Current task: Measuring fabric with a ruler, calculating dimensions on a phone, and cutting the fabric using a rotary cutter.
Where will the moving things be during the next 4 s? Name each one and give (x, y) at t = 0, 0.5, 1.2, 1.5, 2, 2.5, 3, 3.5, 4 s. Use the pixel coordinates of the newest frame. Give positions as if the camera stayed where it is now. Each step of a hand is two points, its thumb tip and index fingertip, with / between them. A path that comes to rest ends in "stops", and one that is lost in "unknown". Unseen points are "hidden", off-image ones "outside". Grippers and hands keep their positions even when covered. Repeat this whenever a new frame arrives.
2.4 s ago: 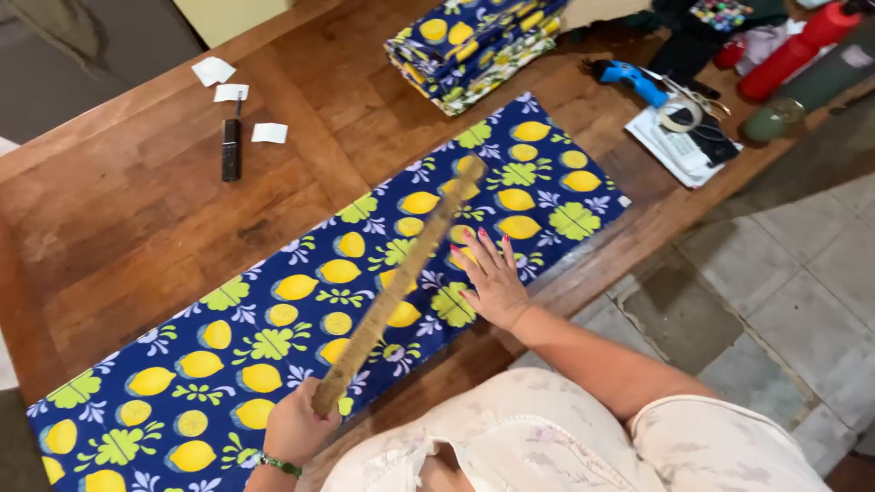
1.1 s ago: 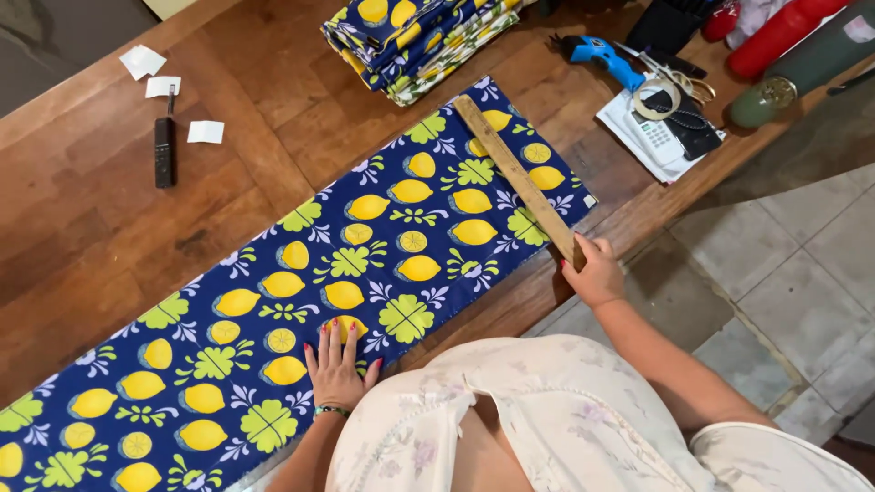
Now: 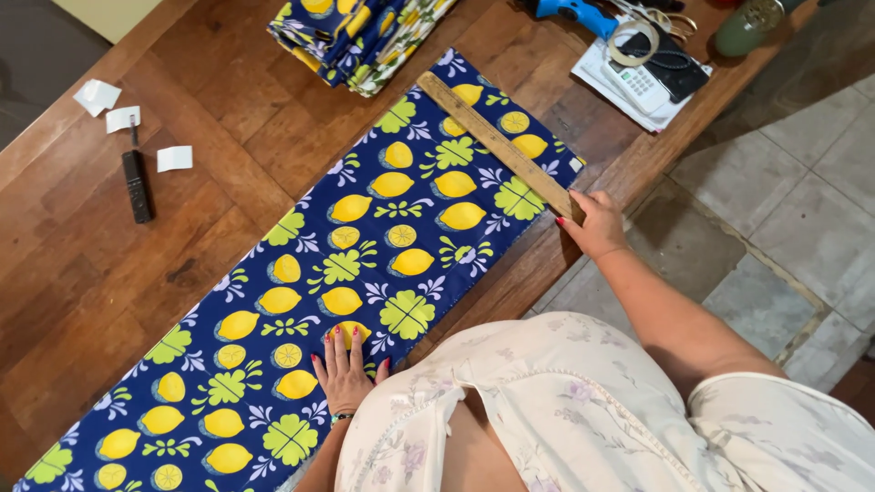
wooden ruler: (518, 161) (530, 170) (532, 171) stops

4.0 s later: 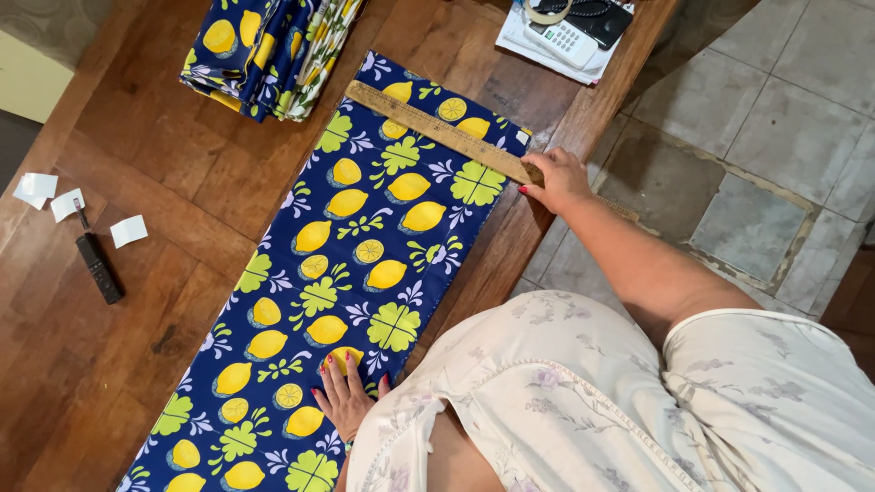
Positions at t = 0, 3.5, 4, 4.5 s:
left hand: (386, 379)/(347, 355) (382, 371)/(350, 348) (420, 423)/(392, 410) (442, 460)/(412, 454)
right hand: (523, 189)/(522, 164) outside (618, 60)/(626, 25) (609, 49)/outside

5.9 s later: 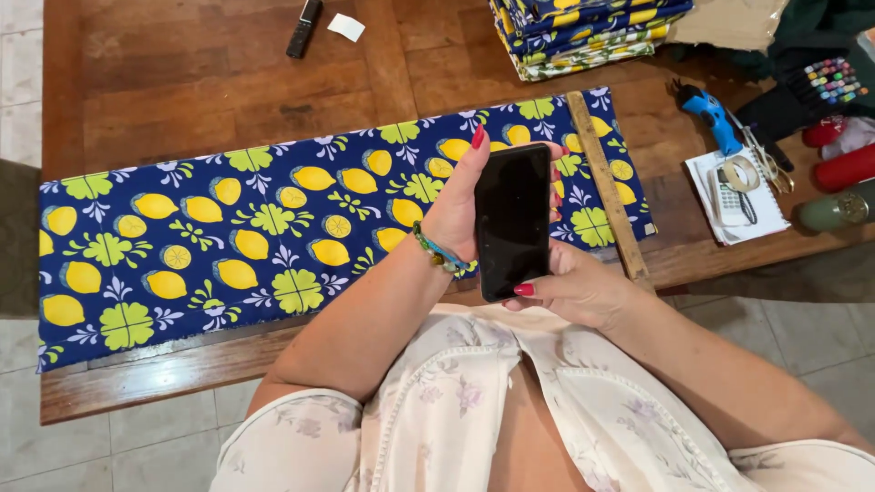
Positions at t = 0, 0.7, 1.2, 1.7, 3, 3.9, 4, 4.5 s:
black smartphone: (514, 221) (528, 216) (553, 208) (517, 238) (549, 210) (537, 197) stops
left hand: (483, 134)/(559, 151) (492, 147)/(552, 150) (537, 196)/(543, 150) (500, 147)/(566, 155) (533, 193)/(542, 144) (520, 184)/(526, 144) (520, 188)/(530, 148) (522, 193)/(532, 146)
right hand: (516, 294)/(506, 254) (527, 291)/(523, 244) (560, 215)/(540, 218) (538, 253)/(519, 253) (551, 210)/(529, 216) (549, 244)/(540, 205) (549, 251)/(544, 203) (542, 262)/(550, 200)

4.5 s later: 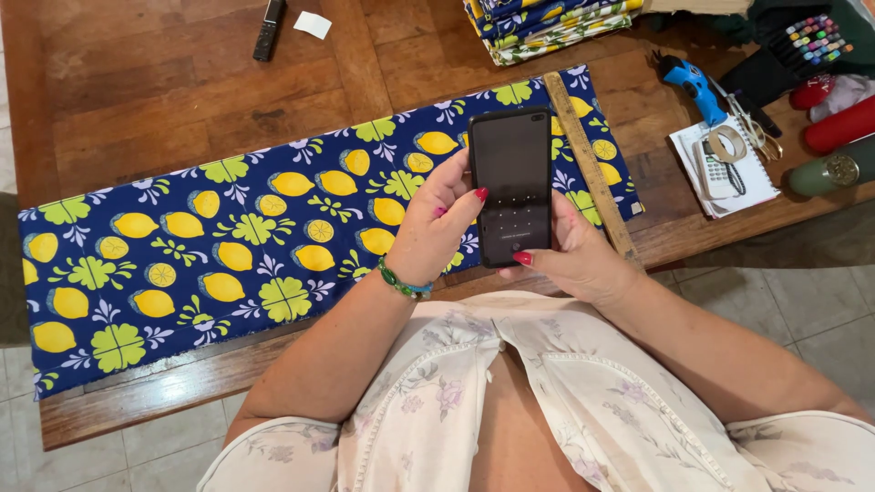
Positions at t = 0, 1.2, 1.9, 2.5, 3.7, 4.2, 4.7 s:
left hand: (488, 189)/(495, 140) (489, 181)/(497, 141) (490, 191)/(498, 146) (508, 229)/(493, 150) (502, 207)/(506, 154) (505, 206)/(507, 166) (498, 211)/(500, 146)
right hand: (517, 256)/(521, 192) (530, 220)/(513, 194) (514, 269)/(518, 196) (524, 264)/(527, 201) (530, 247)/(524, 212) (530, 252)/(525, 212) (530, 239)/(523, 206)

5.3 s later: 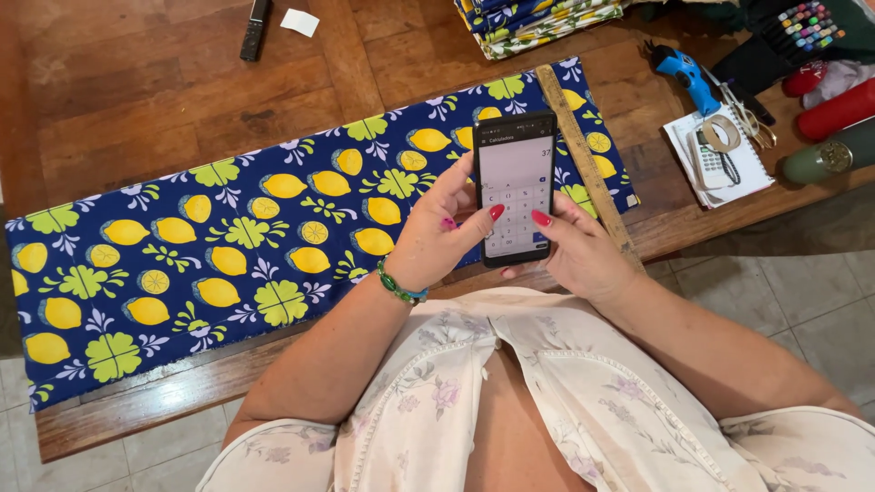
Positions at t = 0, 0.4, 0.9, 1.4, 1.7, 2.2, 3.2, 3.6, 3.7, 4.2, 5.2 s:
wooden ruler: (589, 171) (589, 171) (589, 171) (589, 171) (589, 171) (589, 171) (589, 171) (589, 171) (589, 171) (589, 171) (569, 238)
black smartphone: (515, 189) (520, 190) (518, 191) (516, 190) (516, 190) (516, 189) (517, 200) (663, 179) (734, 179) (757, 160) (755, 164)
left hand: (506, 210)/(491, 139) (499, 216)/(493, 143) (504, 223)/(490, 136) (503, 220)/(489, 139) (499, 218)/(488, 138) (496, 219)/(486, 135) (525, 212)/(516, 160) (470, 248)/(473, 219) (424, 274)/(425, 265) (404, 416)/(402, 403) (424, 275)/(404, 245)
right hand: (537, 211)/(520, 195) (546, 201)/(521, 197) (544, 214)/(521, 198) (537, 226)/(519, 204) (535, 227)/(519, 203) (535, 226)/(520, 203) (503, 251)/(523, 176) (655, 205)/(672, 192) (709, 197)/(728, 195) (724, 186)/(749, 177) (650, 230)/(642, 209)

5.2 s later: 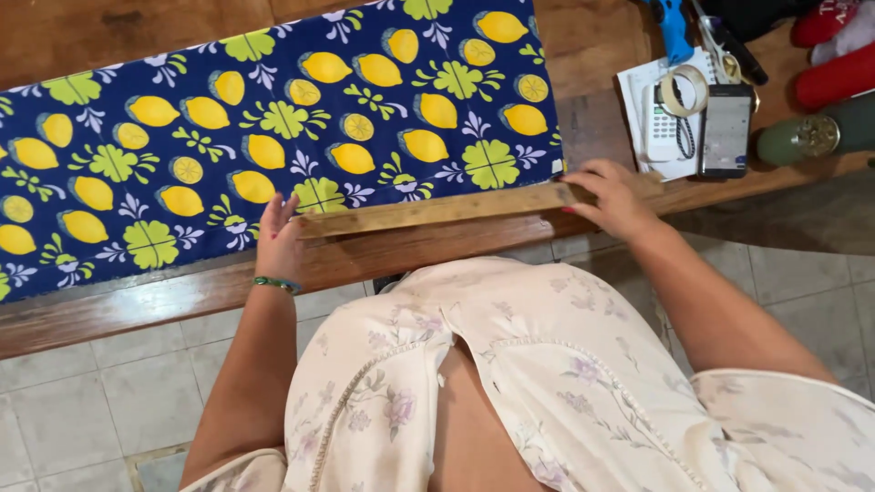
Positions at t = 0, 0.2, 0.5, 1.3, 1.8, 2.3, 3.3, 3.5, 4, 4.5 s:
wooden ruler: (476, 205) (427, 203) (380, 210) (394, 204) (401, 203) (414, 195) (424, 193) (421, 193) (415, 197) (413, 202)
left hand: (297, 232)/(280, 197) (265, 244)/(252, 226) (233, 257)/(198, 248) (259, 252)/(217, 230) (258, 253)/(232, 227) (258, 265)/(243, 239) stops
right hand: (571, 206)/(565, 180) (513, 197)/(505, 173) (466, 202)/(462, 176) (478, 200)/(477, 173) (479, 197)/(480, 170) (486, 191)/(493, 164) stops

